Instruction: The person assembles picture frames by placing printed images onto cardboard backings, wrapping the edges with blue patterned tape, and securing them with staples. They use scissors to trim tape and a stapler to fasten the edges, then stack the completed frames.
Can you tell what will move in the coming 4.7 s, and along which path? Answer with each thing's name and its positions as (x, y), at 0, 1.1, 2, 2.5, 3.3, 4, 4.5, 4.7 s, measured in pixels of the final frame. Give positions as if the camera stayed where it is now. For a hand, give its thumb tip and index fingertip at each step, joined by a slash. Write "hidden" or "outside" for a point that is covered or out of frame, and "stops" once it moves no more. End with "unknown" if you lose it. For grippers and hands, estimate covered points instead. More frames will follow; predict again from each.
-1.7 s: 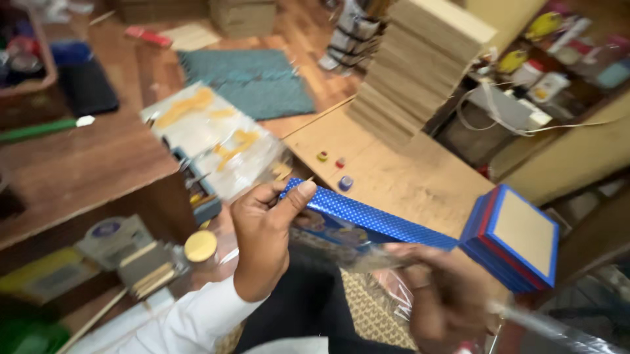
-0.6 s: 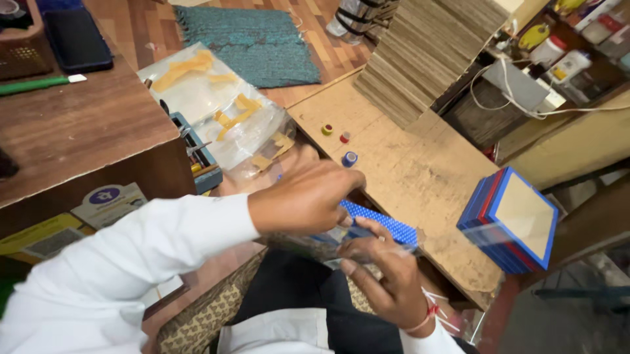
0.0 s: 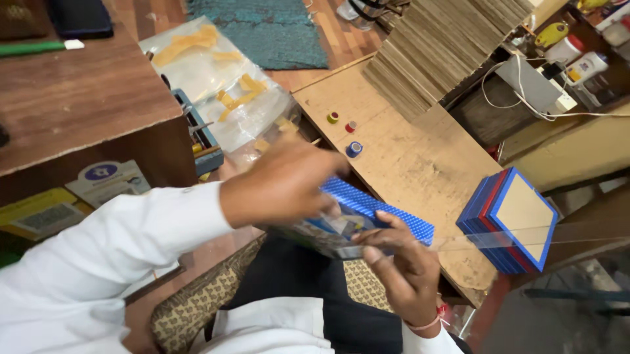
picture frame with colorful deity print and cardboard back: (346, 222) (340, 220) (342, 219) (341, 220) (364, 222) (424, 224) (410, 224) (410, 225)
clear plastic strip: (477, 240) (385, 228) (386, 223) (380, 221) hidden hidden hidden hidden
left hand: (330, 201)/(338, 171) (301, 188)/(304, 191) (309, 186)/(307, 194) (309, 186)/(310, 192) (324, 182)/(327, 185) (406, 188)/(403, 192) (400, 184)/(396, 189) (415, 193)/(409, 179)
right hand: (369, 250)/(368, 245) (408, 214)/(412, 208) (409, 210)/(414, 201) (398, 206)/(400, 196) (451, 241)/(456, 234) (491, 246)/(461, 242) (448, 244)/(447, 243) (448, 243)/(446, 245)

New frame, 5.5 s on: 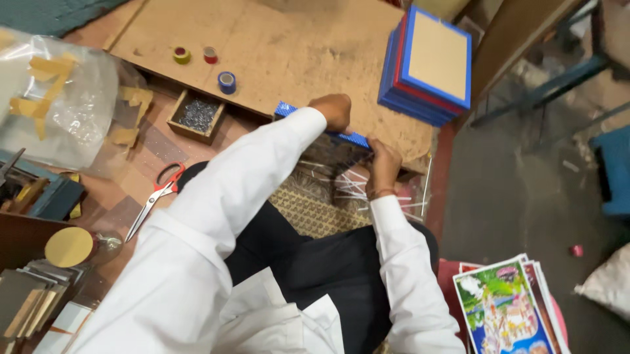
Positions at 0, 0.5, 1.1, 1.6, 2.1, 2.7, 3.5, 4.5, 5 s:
picture frame with colorful deity print and cardboard back: (330, 146) (324, 141) (317, 140) (317, 143) (308, 138) (317, 141) (328, 140) (324, 143) (304, 144)
left hand: (350, 135)/(338, 121) (343, 116)/(342, 109) (308, 131)/(319, 114) (317, 120)/(322, 116) (285, 103)/(285, 94) (319, 125)/(324, 102) (310, 132)/(321, 120) (305, 129)/(322, 123) (317, 117)/(319, 111)
right hand: (375, 135)/(368, 145) (350, 135)/(350, 125) (340, 129)/(342, 120) (336, 128)/(340, 120) (360, 136)/(360, 130) (362, 137)/(366, 131) (284, 158)/(295, 160) (270, 166)/(283, 158) (321, 133)/(330, 124)

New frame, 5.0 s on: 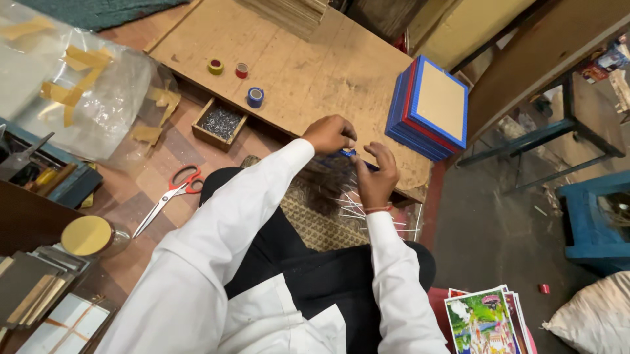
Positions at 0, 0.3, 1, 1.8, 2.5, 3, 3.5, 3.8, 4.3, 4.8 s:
picture frame with colorful deity print and cardboard back: (337, 167) (337, 167) (335, 168) (336, 167) (338, 169) (337, 167) (339, 165) (342, 169) (316, 205) (312, 201)
small piece of blue tape: hidden hidden hidden hidden hidden (353, 153) (355, 151) (364, 145) (348, 197) (337, 209)
left hand: (351, 145)/(351, 139) (354, 145)/(351, 140) (353, 147)/(351, 144) (353, 147)/(350, 144) (352, 145)/(349, 144) (356, 140)/(350, 142) (352, 143)/(347, 143) (348, 152)/(353, 141) (308, 243)/(317, 239) (333, 210)/(330, 210)
right hand: (356, 159)/(366, 153) (355, 157)/(362, 147) (355, 159)/(361, 154) (365, 155)/(367, 150) (362, 149)/(360, 149) (365, 151)/(361, 153) (364, 152)/(361, 153) (371, 148)/(367, 148) (353, 201)/(350, 194) (343, 213)/(343, 209)

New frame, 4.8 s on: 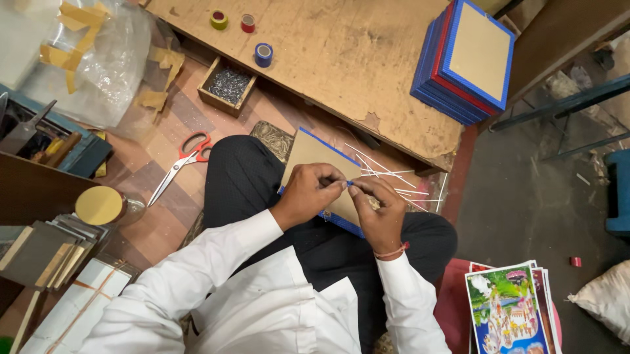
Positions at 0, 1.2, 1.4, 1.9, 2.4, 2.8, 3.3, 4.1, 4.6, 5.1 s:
small piece of blue tape: (348, 183) hidden hidden (333, 206) hidden hidden hidden hidden hidden hidden
left hand: (344, 184)/(342, 183) (309, 210)/(311, 219) (311, 209)/(317, 220) (314, 211)/(321, 219) (308, 201)/(313, 213) (308, 203)/(314, 213) (308, 203)/(314, 214) (309, 205)/(313, 215) stops
right hand: (355, 188)/(356, 183) (343, 201)/(342, 201) (341, 201)/(337, 202) (340, 205)/(339, 205) (331, 212)/(332, 211) (330, 211)/(332, 211) (326, 215)/(329, 213) (322, 214)/(333, 203) (330, 222)/(333, 200) (324, 224)/(328, 200)

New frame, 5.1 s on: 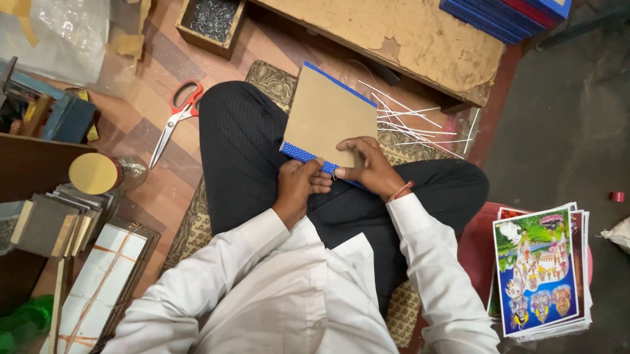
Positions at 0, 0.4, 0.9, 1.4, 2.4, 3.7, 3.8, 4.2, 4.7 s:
picture frame with colorful deity print and cardboard back: (330, 125) (330, 126) (377, 80) (359, 8) outside stops
blue patterned tape roll: outside outside outside outside outside (335, 67) (309, 55) (270, 29) (274, 16)
left hand: (318, 160)/(324, 168) (318, 160)/(322, 167) (361, 140)/(360, 114) (320, 55)/outside outside (344, 83)/(338, 72) (323, 69)/(315, 62) (290, 45)/(264, 40) (292, 25)/(284, 23)
right hand: (337, 175)/(340, 148) (338, 161)/(344, 151) (423, 143)/(430, 123) (411, 39)/(403, 38) (378, 73)/(382, 69) (363, 72)/(365, 73) (386, 70)/(388, 72) (401, 62)/(402, 66) (406, 62)/(404, 67)

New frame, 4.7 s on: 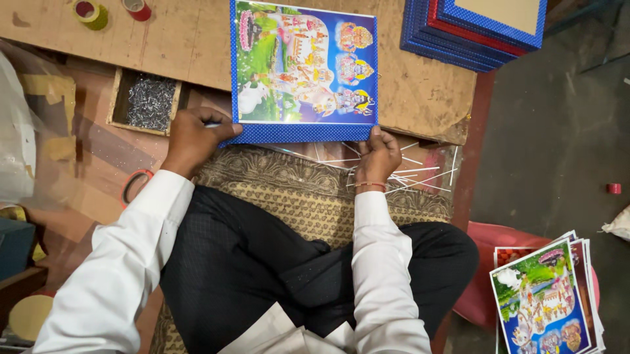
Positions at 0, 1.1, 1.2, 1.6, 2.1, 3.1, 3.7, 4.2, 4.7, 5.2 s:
blue patterned tape roll: (214, 129) (215, 122) (218, 124) (221, 116) (218, 117) (220, 135) (213, 151) (230, 150) (224, 151) (215, 157)
thin cutting blade: hidden hidden hidden hidden hidden hidden hidden hidden (256, 173) (242, 176)
left hand: (238, 128)/(229, 127) (240, 127)/(231, 121) (243, 132)/(233, 124) (242, 121)/(231, 117) (239, 119)/(233, 116) (230, 123)/(231, 124) (230, 126)/(232, 129) (243, 125)/(243, 126) (242, 127)/(240, 126) (235, 135)/(234, 136)
right hand: (378, 128)/(377, 134) (379, 124)/(379, 124) (380, 123)/(380, 120) (379, 123)/(380, 118) (379, 123)/(379, 119) (344, 125)/(370, 130) (275, 171)/(276, 167) (416, 109)/(418, 110) (269, 196)/(266, 164) (255, 207)/(253, 181)

